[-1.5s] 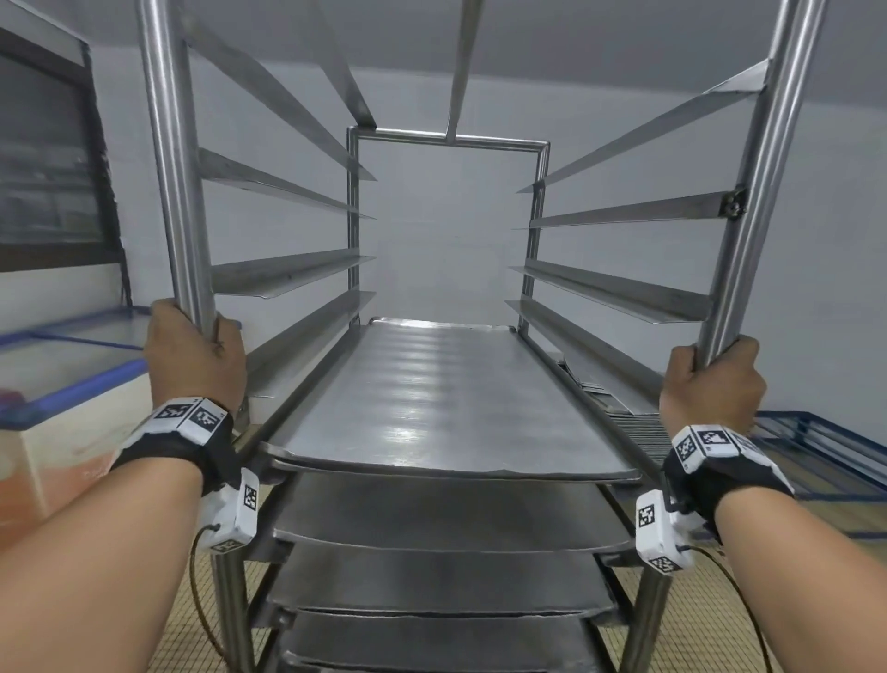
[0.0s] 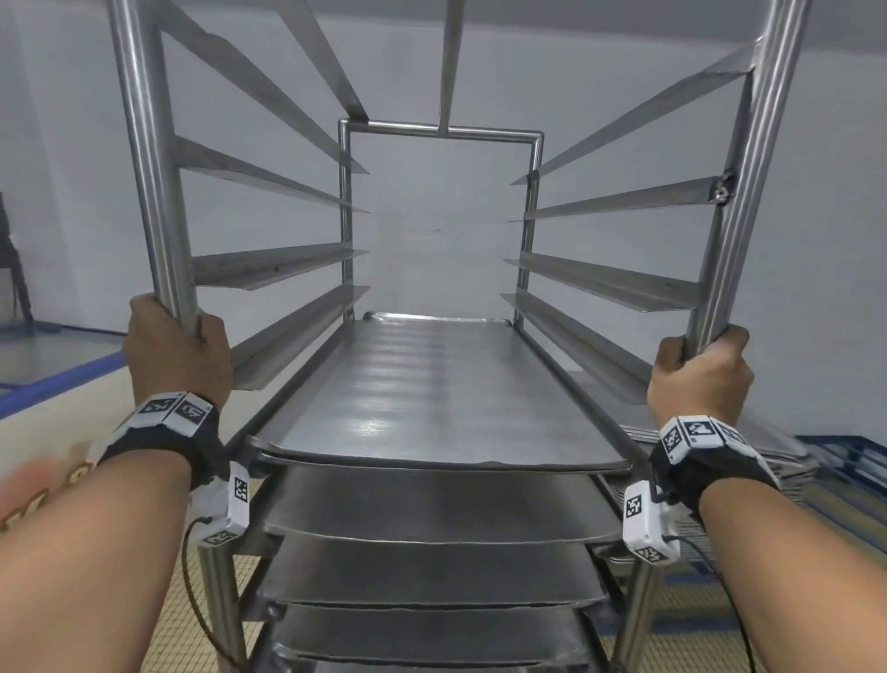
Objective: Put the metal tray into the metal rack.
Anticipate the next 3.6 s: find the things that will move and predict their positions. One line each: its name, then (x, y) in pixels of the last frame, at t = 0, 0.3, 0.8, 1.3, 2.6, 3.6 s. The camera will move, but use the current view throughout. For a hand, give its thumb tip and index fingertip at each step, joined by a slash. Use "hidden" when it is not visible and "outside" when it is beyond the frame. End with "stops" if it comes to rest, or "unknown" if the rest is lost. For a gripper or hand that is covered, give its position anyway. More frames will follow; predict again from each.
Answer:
tall metal rack with trays: (438, 383) (462, 353) (458, 327) (455, 306) (471, 286) (475, 277)
left hand: (197, 311)/(168, 310) (264, 297)/(238, 295) (304, 283)/(285, 287) (340, 272)/(327, 275) (390, 262)/(382, 262) (405, 259)/(398, 259)
right hand: (690, 338)/(709, 341) (657, 318)/(673, 321) (607, 298)/(619, 301) (581, 285)/(591, 286) (558, 271)/(564, 271) (556, 266)/(561, 268)

